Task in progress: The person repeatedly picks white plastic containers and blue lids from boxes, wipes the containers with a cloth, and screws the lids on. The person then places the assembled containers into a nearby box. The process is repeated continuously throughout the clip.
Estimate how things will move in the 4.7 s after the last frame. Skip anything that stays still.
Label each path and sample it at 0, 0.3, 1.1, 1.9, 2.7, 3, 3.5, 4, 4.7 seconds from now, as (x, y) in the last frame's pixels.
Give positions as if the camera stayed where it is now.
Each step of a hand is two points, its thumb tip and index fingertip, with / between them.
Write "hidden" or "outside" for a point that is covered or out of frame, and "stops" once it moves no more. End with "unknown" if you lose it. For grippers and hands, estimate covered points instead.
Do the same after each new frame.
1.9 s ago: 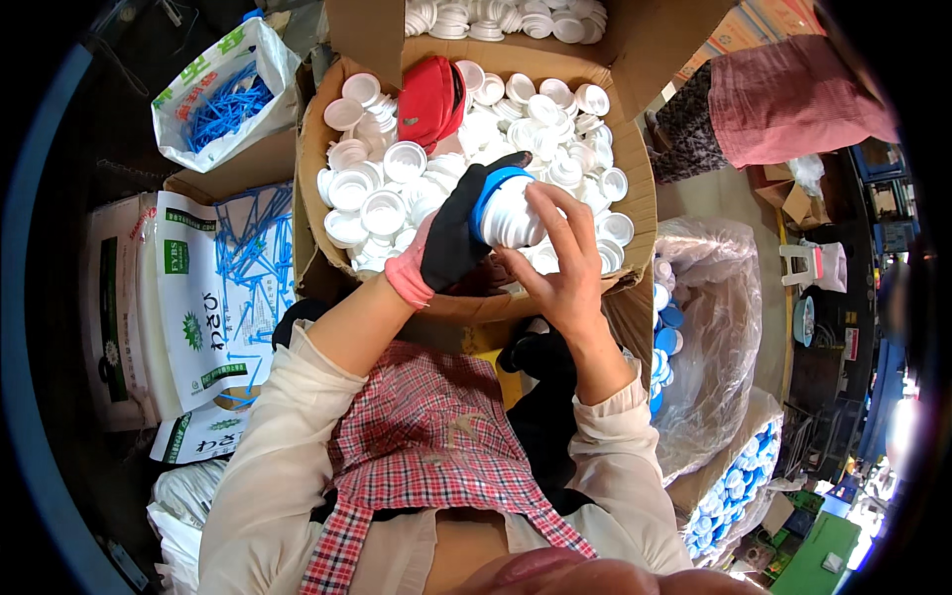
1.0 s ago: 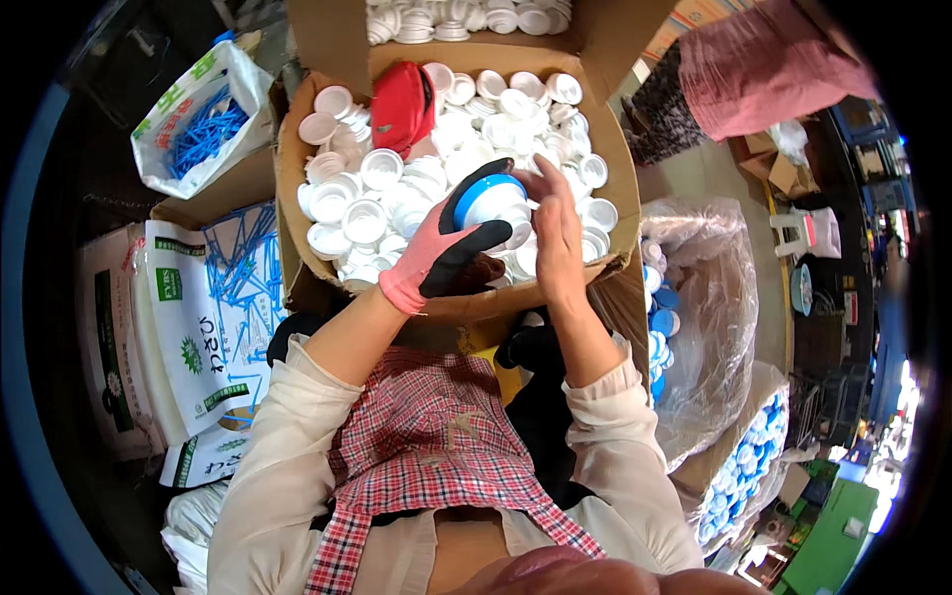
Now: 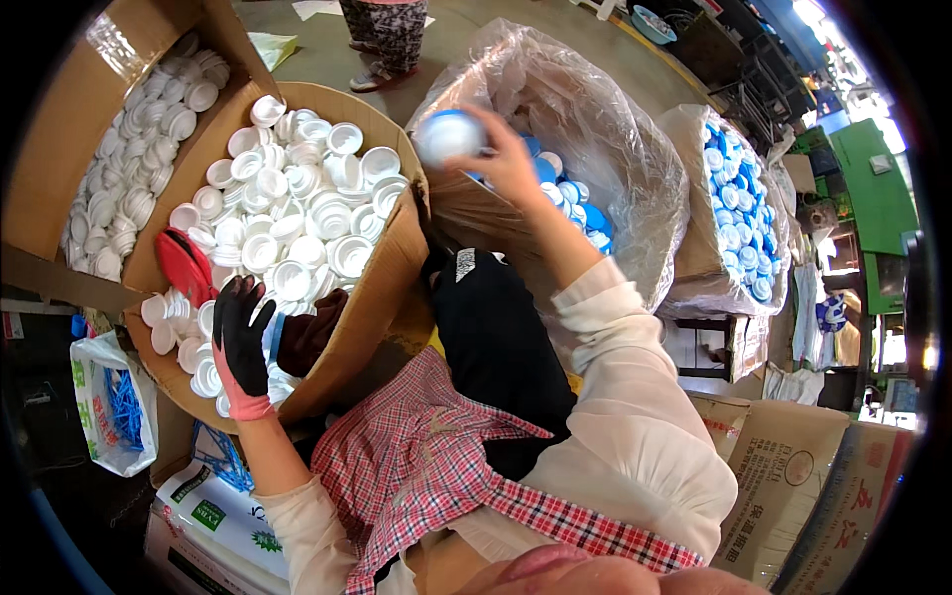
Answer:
white ribbed plastic container: (449, 141) (568, 219) hidden hidden hidden hidden hidden hidden hidden
blue round lid: (448, 122) (564, 231) hidden hidden hidden hidden hidden hidden hidden
blue round lid: (277, 336) (277, 336) (277, 336) (233, 324) (241, 321) (241, 308) (205, 336) (236, 329) (184, 334)
white ribbed plastic container: hidden hidden hidden hidden hidden hidden hidden (256, 289) (270, 237)
dark brown cloth: (308, 335) (308, 335) (308, 335) (299, 346) (250, 342) (280, 344) (290, 369) stops
left hand: (245, 308)/(239, 281) (240, 306)/(248, 286) (231, 319)/(224, 308) (196, 322)/(213, 296) (212, 307)/(241, 299) (223, 332)/(219, 311) (163, 355)/(189, 306) (181, 335)/(215, 288) (138, 366)/(156, 303)
right hand: (452, 171)/(461, 121) (563, 219)/(581, 207) (309, 321)/(279, 321) (305, 324)/(292, 317) (284, 315)/(251, 321) (293, 324)/(277, 319) (311, 261)/(317, 245) (260, 277)/(263, 259) (295, 259)/(266, 206)

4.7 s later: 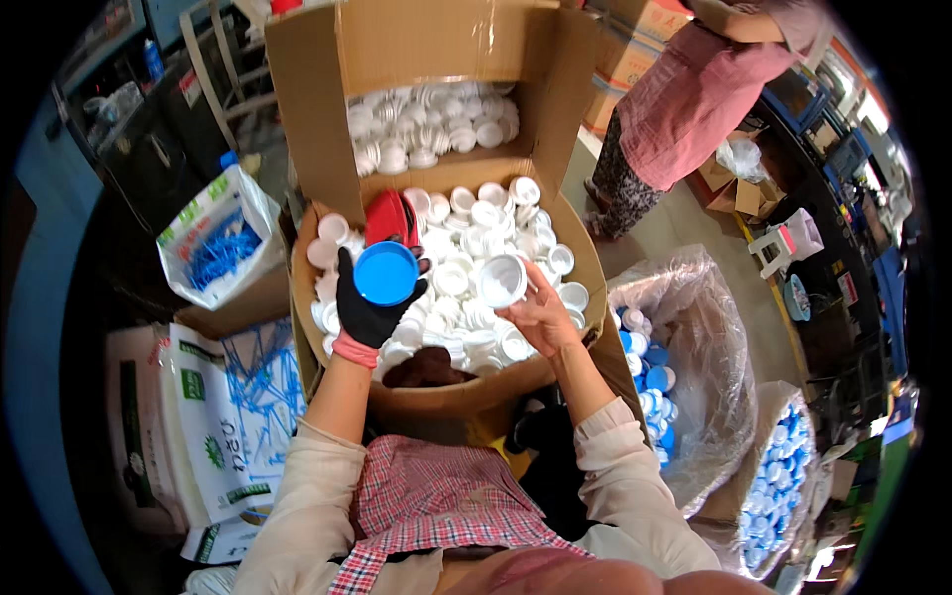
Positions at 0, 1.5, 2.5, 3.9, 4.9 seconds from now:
blue round lid: (385, 274) (411, 287) (436, 298) (432, 293) (577, 294)
white ribbed plastic container: (501, 281) (493, 280) (451, 306) (450, 311) (587, 315)
left hand: (331, 251)/(385, 233) (376, 280)/(414, 252) (455, 307)/(446, 262) (441, 307)/(451, 270) (452, 307)/(459, 277)
right hand: (511, 309)/(510, 259) (502, 308)/(508, 252) (453, 334)/(458, 286) (453, 335)/(462, 278) (589, 338)/(601, 305)

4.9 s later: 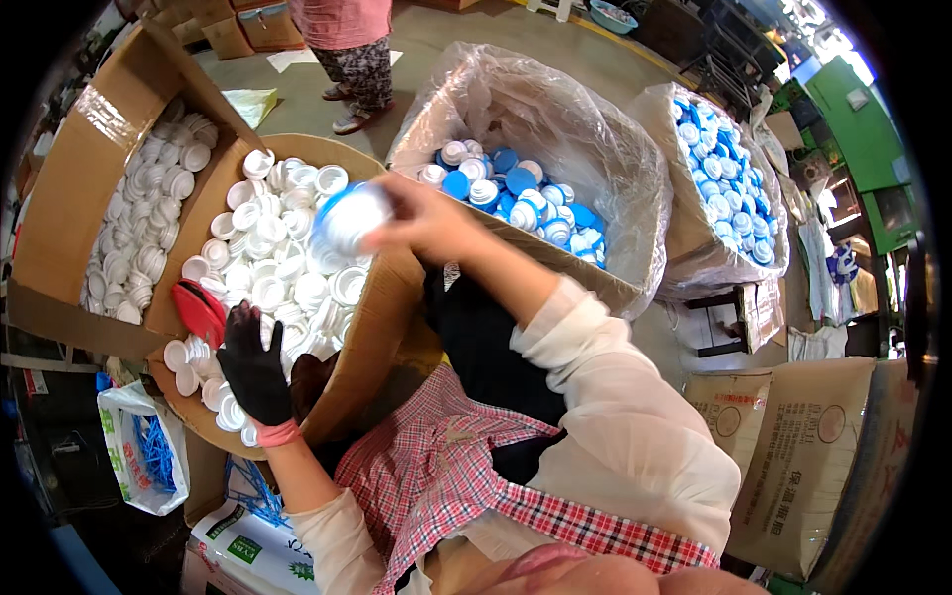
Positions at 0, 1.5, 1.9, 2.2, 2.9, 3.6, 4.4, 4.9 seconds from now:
left hand: (261, 333)/(247, 304) (319, 338)/(287, 311) (286, 320)/(307, 320) (295, 313)/(317, 321) (291, 318)/(313, 322) (295, 321)/(314, 323) (248, 315)/(264, 298) (227, 331)/(236, 317)
right hand: (372, 243)/(368, 197) (304, 347)/(280, 352) (321, 353)/(286, 358) (326, 360)/(299, 359) (320, 366)/(296, 363) (322, 369)/(299, 367) (318, 400)/(305, 380) (334, 421)/(323, 416)

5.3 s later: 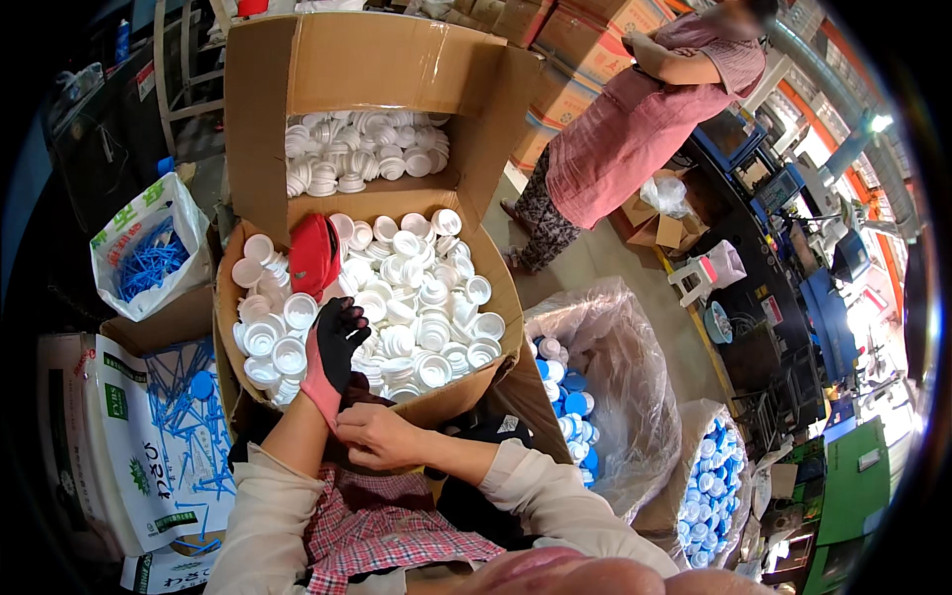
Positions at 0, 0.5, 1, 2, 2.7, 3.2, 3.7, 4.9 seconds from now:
dark brown cloth: (361, 393) (361, 393) (361, 393) (361, 393) (340, 396) (367, 358) (382, 351) (383, 366)
blue round lid: (201, 385) (201, 385) (201, 385) hidden (252, 315) (319, 322) (359, 324) (335, 349)
blue round lid: hidden hidden (206, 351) hidden (254, 322) (340, 359) stops
left hand: (338, 303)/(349, 303) (312, 283)/(327, 282) (171, 385)/(171, 387) (229, 347)/(210, 331) (254, 340)/(226, 300) (328, 302)/(335, 299) (356, 303)/(385, 312) (333, 314)/(338, 303)
right hand: (352, 449)/(352, 438) (356, 423)/(360, 417) (344, 397)/(340, 379) (362, 418)/(346, 400) (345, 410)/(347, 382) (373, 342)/(376, 329) (387, 367)/(374, 354) (377, 356)/(380, 332)

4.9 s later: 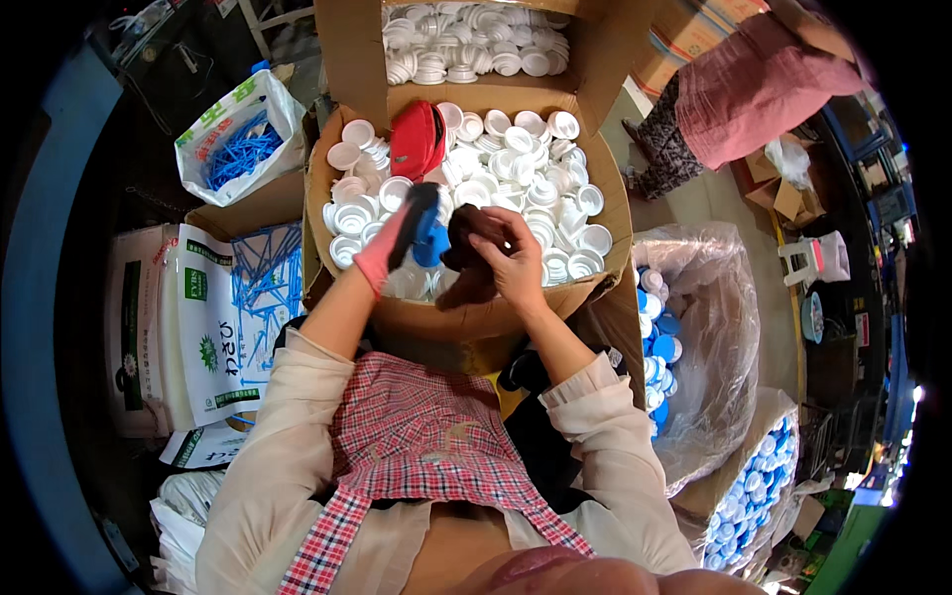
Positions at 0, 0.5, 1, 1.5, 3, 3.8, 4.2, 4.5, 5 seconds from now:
dark brown cloth: (472, 253) (466, 264) (444, 282) stops
blue round lid: (427, 235) (461, 219) (414, 189) (424, 188) (461, 202) (473, 195) (490, 194) (486, 191) (510, 197)
white ribbed plastic container: hidden hidden hidden (519, 191) (473, 212) (477, 211) (489, 206) (483, 199) (507, 213)
left hand: (428, 198)/(436, 189) (446, 214)/(461, 208) (370, 161)/(432, 163) (378, 154)/(443, 154) (478, 224)/(474, 175) (470, 214)/(477, 183) (464, 217)/(461, 195) (470, 209)/(476, 198) (446, 206)/(459, 191)
right hand: (469, 246)/(476, 221) (469, 255)/(455, 237) (534, 244)/(553, 226) (526, 195)/(532, 175) (468, 242)/(480, 190) (468, 245)/(496, 182) (477, 233)/(511, 179) (478, 225)/(510, 174) (506, 234)/(538, 194)

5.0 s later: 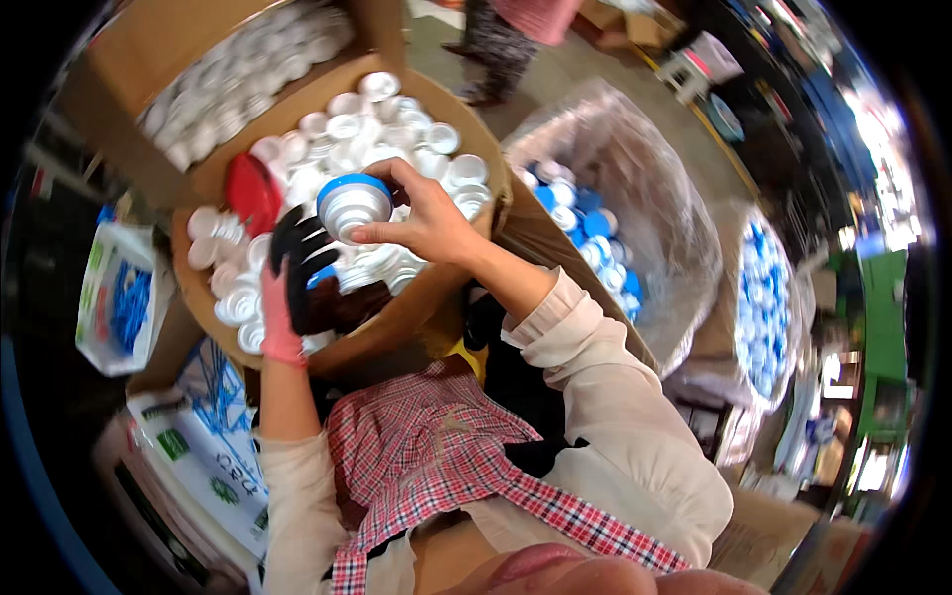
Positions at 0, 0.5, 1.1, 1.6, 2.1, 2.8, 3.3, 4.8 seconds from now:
dark brown cloth: (347, 305) (347, 305) (347, 305) (347, 305) (324, 325) (313, 273) (295, 331) (295, 331)
blue round lid: (353, 195) (575, 222) hidden hidden hidden hidden hidden hidden
white ribbed plastic container: (355, 214) (577, 219) hidden hidden hidden hidden hidden hidden
blue round lid: (321, 277) (321, 277) (321, 277) (299, 238) (239, 268) (247, 262) (253, 257) (293, 248)
white ribbed plastic container: hidden hidden hidden hidden hidden hidden (429, 165) (364, 234)
left hand: (299, 245)/(306, 220) (318, 237)/(323, 225) (315, 287)/(292, 258) (261, 246)/(254, 233) (193, 261)/(238, 223) (288, 242)/(318, 234) (205, 253)/(257, 212) (283, 247)/(303, 222)
right hand: (365, 236)/(376, 175) (573, 223)/(590, 209) (399, 220)/(394, 203) (315, 251)/(321, 235) (356, 315)/(321, 305) (342, 265)/(316, 246) (425, 180)/(427, 156) (396, 267)/(339, 215)

